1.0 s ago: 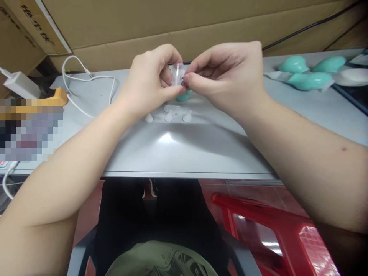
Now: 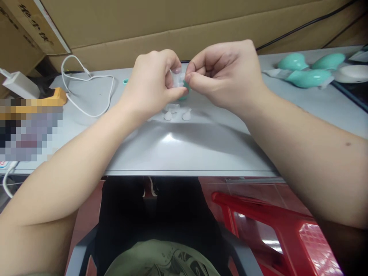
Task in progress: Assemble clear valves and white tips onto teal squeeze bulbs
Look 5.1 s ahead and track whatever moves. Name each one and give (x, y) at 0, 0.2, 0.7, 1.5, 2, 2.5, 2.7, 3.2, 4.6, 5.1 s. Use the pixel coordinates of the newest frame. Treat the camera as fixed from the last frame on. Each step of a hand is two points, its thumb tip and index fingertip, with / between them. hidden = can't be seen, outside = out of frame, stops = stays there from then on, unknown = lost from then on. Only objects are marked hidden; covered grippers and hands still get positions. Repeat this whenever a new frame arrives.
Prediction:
clear plastic valve: (178, 79) (178, 80) (178, 80) (182, 79) (179, 77) (186, 82) (186, 89) (185, 100) hidden (187, 103)
white cone tip: (186, 115) (186, 115) (186, 115) (186, 115) (186, 115) (186, 115) (186, 115) (186, 115) (197, 106) (190, 69)
left hand: (183, 93)/(181, 81) (183, 95)/(181, 81) (179, 93)/(177, 85) (185, 96)/(184, 84) (187, 93)/(183, 79) (194, 82)/(188, 89) (189, 84)/(184, 92) (187, 98)/(186, 104) (194, 101)/(198, 106) (196, 67)/(192, 64)
right hand: (189, 80)/(189, 82) (187, 82)/(189, 83) (192, 85)/(189, 83) (184, 85)/(192, 82) (185, 81)/(190, 81) (192, 87)/(196, 85) (193, 89)/(197, 88) (198, 105)/(197, 105) (197, 79)/(199, 78) (191, 69)/(190, 63)

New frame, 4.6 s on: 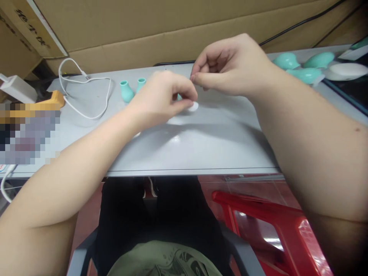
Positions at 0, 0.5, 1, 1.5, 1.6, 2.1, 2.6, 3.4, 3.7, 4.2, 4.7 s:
white cone tip: (193, 106) (185, 70) (186, 74) (186, 75) (185, 75) (184, 73) (184, 67) (183, 59) (186, 63) (185, 60) (189, 73)
left hand: (190, 101)/(194, 105) (190, 68)/(187, 65) (190, 74)/(195, 68) (188, 81)/(193, 69) (188, 80)/(194, 69) (188, 76)/(190, 69) (187, 70)/(189, 63) (185, 58)/(187, 53) (185, 66)/(190, 57) (185, 60)/(187, 54) (185, 74)/(194, 74)
right hand: (192, 79)/(195, 78) (186, 70)/(185, 64) (183, 71)/(188, 68) (184, 75)/(191, 70) (185, 76)/(192, 70) (183, 73)/(187, 69) (185, 65)/(187, 63) (182, 58)/(188, 58) (185, 61)/(192, 60) (185, 62)/(191, 58) (191, 74)/(189, 66)

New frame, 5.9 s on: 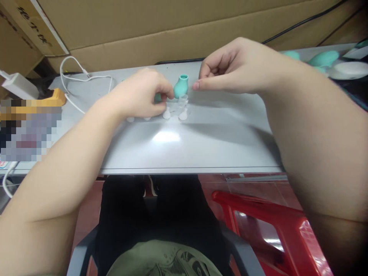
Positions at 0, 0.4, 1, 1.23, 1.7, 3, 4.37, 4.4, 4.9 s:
clear plastic valve: (171, 104) (172, 106) (178, 70) (178, 70) (176, 69) (181, 70) (174, 81) (173, 81) (166, 88)
left hand: (162, 103)/(171, 105) (165, 110)/(174, 111) (186, 83)/(196, 66) (182, 86)/(185, 63) (186, 87)/(176, 66) (191, 91)/(180, 71) (182, 79)/(189, 78) (182, 79)/(188, 78) (172, 95)/(172, 88)
right hand: (193, 88)/(208, 89) (189, 90)/(192, 91) (179, 79)/(180, 67) (173, 79)/(181, 69) (173, 79)/(187, 65) (181, 83)/(191, 76) (184, 83)/(188, 83) (184, 84)/(188, 83) (175, 96)/(180, 96)

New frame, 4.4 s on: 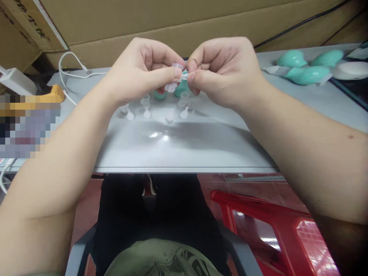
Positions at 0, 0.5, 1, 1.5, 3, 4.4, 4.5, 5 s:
clear plastic valve: (174, 77) (167, 85) (163, 99) hidden (159, 101) stops
white cone tip: (170, 117) (170, 117) (170, 117) (170, 117) (178, 71) (177, 61) stops
left hand: (183, 76)/(190, 75) (172, 93)/(173, 85) (162, 103)/(162, 103) (163, 98)/(168, 98) (195, 67)/(182, 71) (187, 61)/(178, 61) (191, 61)/(177, 60) (192, 61)/(176, 58)
right hand: (185, 81)/(189, 80) (176, 94)/(181, 94) (167, 107)/(174, 105) (171, 97)/(171, 101) (174, 73)/(178, 67) (176, 61)/(187, 62) (177, 60)/(187, 59) (181, 58)/(184, 56)

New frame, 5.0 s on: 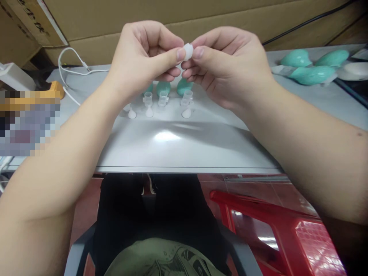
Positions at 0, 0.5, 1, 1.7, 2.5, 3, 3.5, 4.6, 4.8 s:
white cone tip: (187, 52) (188, 55) (187, 57) (190, 63) (177, 92) (172, 109) (170, 112) stops
left hand: (202, 54)/(183, 52) (207, 51)/(184, 54) (205, 54)/(184, 58) (212, 57)/(192, 63) (180, 93)/(180, 94) (170, 105)/(166, 110) (170, 109)/(168, 113) (172, 103)/(168, 110) (171, 100)/(168, 110)
right hand: (189, 51)/(192, 50) (189, 55)/(196, 52) (188, 60)/(192, 55) (189, 69)/(197, 60) (194, 92)/(190, 88) (189, 105)/(182, 105) (186, 110)/(179, 112) (181, 110)/(177, 112) (182, 107)/(178, 109)

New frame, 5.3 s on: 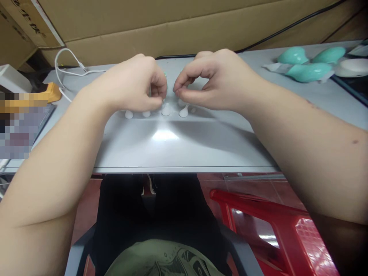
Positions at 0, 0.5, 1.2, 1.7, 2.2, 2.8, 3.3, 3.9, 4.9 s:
white cone tip: (146, 113) (146, 113) (146, 113) (146, 113) (145, 113) (159, 85) (175, 60) (173, 71) (179, 64)
left hand: (157, 101)/(160, 105) (153, 97)/(160, 102) (153, 87)/(157, 91) (159, 100)/(158, 96) (143, 107)/(145, 103) (160, 80)/(161, 80) (175, 70)/(192, 52) (173, 77)/(179, 74) (179, 76)/(187, 68)
right hand: (182, 96)/(178, 98) (182, 94)/(178, 96) (180, 92)/(176, 94) (179, 94)/(176, 95) (182, 92)/(177, 95) (173, 93)/(174, 86) (171, 69)/(182, 61) (171, 76)/(181, 69) (179, 71)/(187, 62)

